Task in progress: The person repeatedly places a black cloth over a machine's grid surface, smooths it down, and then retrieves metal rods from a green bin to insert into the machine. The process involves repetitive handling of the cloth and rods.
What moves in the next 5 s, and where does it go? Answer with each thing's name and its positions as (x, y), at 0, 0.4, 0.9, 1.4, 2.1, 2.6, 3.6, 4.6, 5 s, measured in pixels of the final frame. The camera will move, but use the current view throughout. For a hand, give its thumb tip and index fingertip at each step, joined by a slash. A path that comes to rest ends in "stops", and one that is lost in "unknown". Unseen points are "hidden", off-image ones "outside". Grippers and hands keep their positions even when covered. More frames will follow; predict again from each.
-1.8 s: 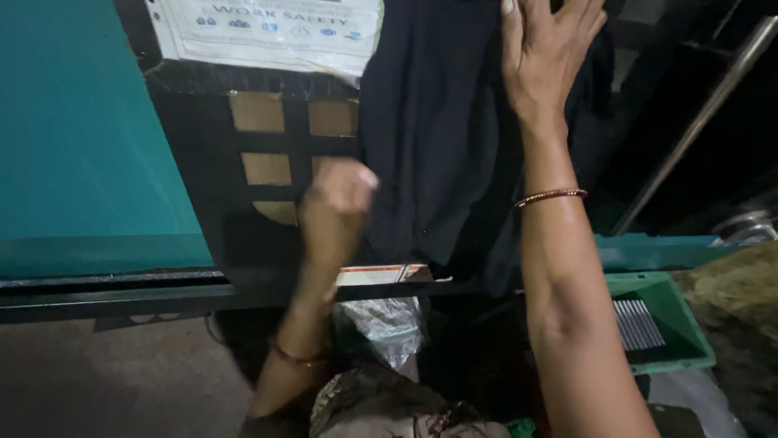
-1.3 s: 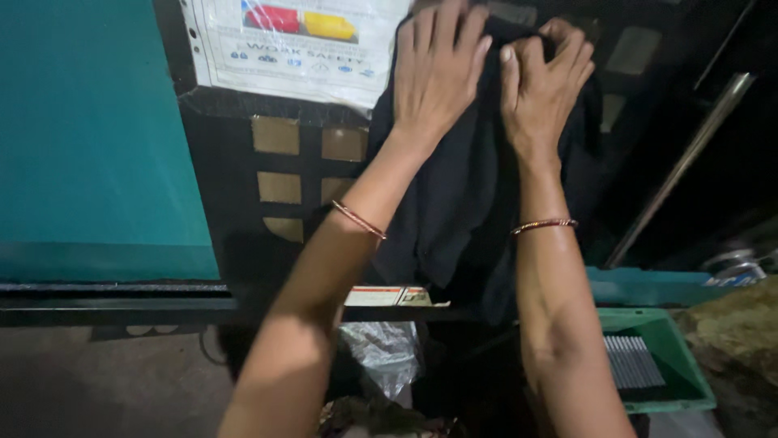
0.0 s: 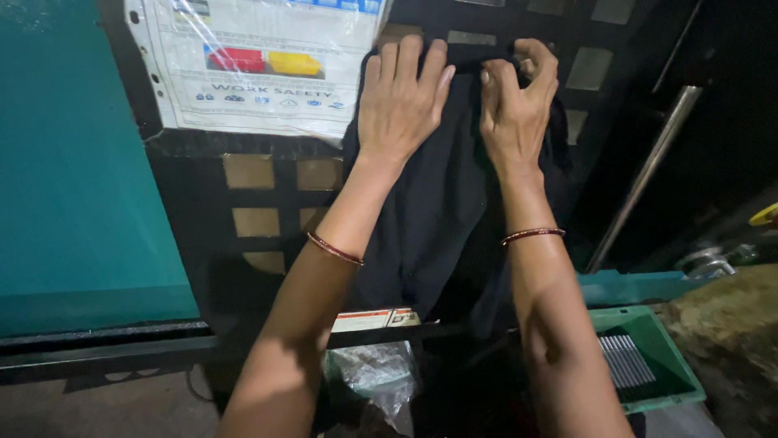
left hand: (450, 68)/(436, 40) (449, 68)/(436, 43) (451, 71)/(440, 44) (452, 71)/(440, 43) (454, 71)/(444, 44) (450, 69)/(440, 42) (451, 68)/(441, 40) (432, 80)/(457, 53) (446, 107)/(446, 94)

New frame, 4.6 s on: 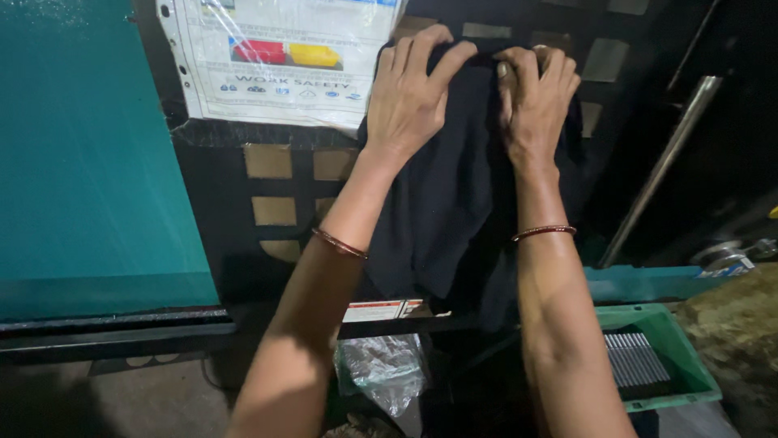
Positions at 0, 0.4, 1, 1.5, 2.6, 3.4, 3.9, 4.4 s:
black cloth: (464, 180) (464, 177) (461, 176) (461, 175) (465, 178) (440, 177) stops
left hand: (441, 78)/(464, 51) (455, 104)/(454, 91) (428, 59)/(425, 56) (415, 43)/(420, 36) (452, 67)/(417, 43) (435, 56)/(381, 41) (426, 45)/(392, 38) (424, 47)/(390, 41)
right hand: (505, 69)/(505, 54) (504, 67)/(503, 58) (505, 67)/(503, 59) (507, 67)/(504, 60) (498, 69)/(497, 65) (461, 64)/(462, 51) (467, 68)/(467, 56) (465, 67)/(469, 56)

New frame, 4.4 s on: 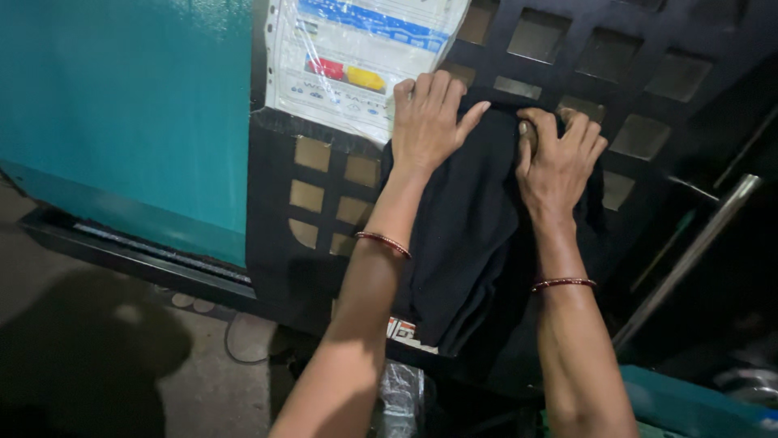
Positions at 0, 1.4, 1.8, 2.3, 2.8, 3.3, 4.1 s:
black cloth: (483, 227) (483, 226) (482, 225) (484, 216) (491, 234) (486, 237) (496, 238)
left hand: (487, 102)/(457, 93) (571, 412)/(655, 406) outside (513, 377)/(575, 317) (485, 96)/(472, 91) (487, 99)/(469, 96) (504, 119)/(474, 103)
right hand: (523, 126)/(528, 117) (526, 123)/(530, 109) (525, 124)/(531, 112) (525, 127)/(530, 112) (531, 131)/(536, 117) (532, 131)/(535, 116) (539, 134)/(545, 132)

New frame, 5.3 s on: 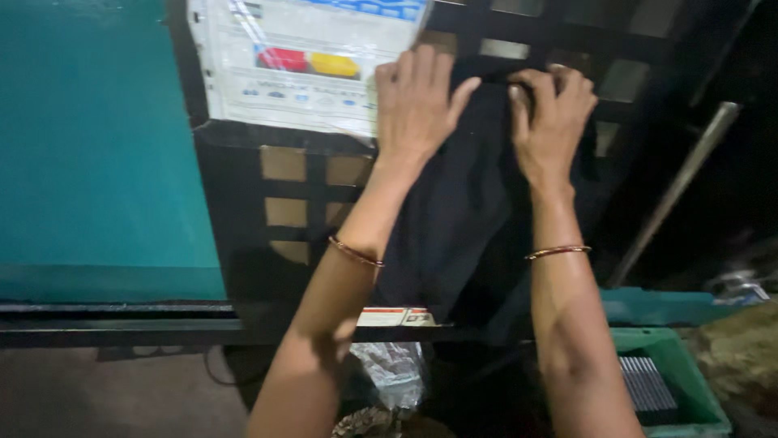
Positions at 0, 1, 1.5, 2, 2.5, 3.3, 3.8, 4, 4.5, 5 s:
black cloth: (480, 201) (478, 196) (472, 195) (458, 192) (453, 204) (479, 211) (483, 209) (479, 211) (486, 210) (472, 210)
left hand: (477, 78)/(439, 69) (453, 68)/(440, 33) (451, 71)/(459, 42) (474, 57)/(457, 54) (474, 70)/(457, 67) (470, 64)/(446, 30) (478, 68)/(463, 48) (478, 70)/(464, 49) (471, 62)/(454, 42) (469, 68)/(456, 47)
right hand: (516, 92)/(519, 79) (496, 89)/(500, 60) (478, 81)/(487, 57) (475, 84)/(484, 51) (465, 176)/(472, 143) (491, 336)/(490, 311) outside outside (537, 151)/(555, 111) (493, 115)/(517, 80)

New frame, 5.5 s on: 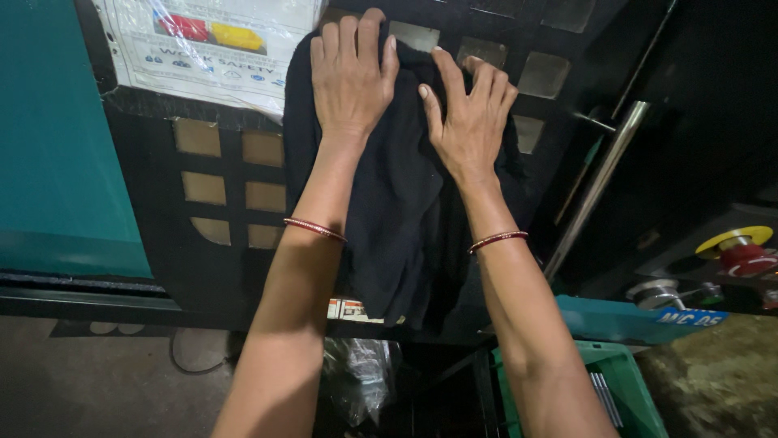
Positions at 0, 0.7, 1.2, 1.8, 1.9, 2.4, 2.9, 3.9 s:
black cloth: (401, 185) (401, 185) (400, 185) (400, 184) (400, 185) (400, 185) (401, 185) (379, 177)
left hand: (390, 35)/(374, 13) (391, 38)/(375, 16) (392, 37)/(374, 17) (391, 36)/(374, 17) (392, 37)/(374, 22) (392, 37)/(374, 35) (392, 38)/(375, 37) (383, 41)/(356, 34)
right hand: (423, 88)/(440, 52) (422, 87)/(441, 51) (421, 87)/(441, 51) (422, 87)/(441, 52) (421, 87)/(441, 52) (423, 86)/(441, 51) (424, 86)/(443, 49) (412, 71)/(429, 36)

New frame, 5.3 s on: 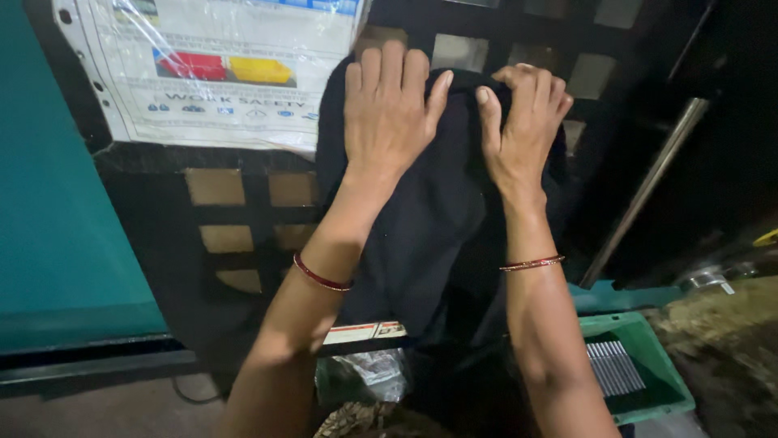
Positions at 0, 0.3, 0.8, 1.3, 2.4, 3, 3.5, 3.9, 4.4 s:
black cloth: (440, 207) (442, 209) (449, 214) (456, 220) (459, 223) (461, 223) (464, 219) (461, 210) (450, 200)
left hand: (449, 72)/(417, 76) (459, 72)/(417, 73) (458, 72)/(422, 73) (463, 77)/(426, 72) (465, 94)/(425, 75) (459, 89)/(433, 68) (470, 98)/(435, 64) (450, 79)/(435, 47) (548, 122)/(564, 89)
right hand: (480, 89)/(500, 77) (479, 78)/(493, 82) (481, 77)/(500, 75) (487, 84)/(501, 81) (480, 105)/(505, 84) (496, 106)/(497, 72) (490, 105)/(490, 75) (491, 94)/(512, 54) (478, 248)/(488, 218)

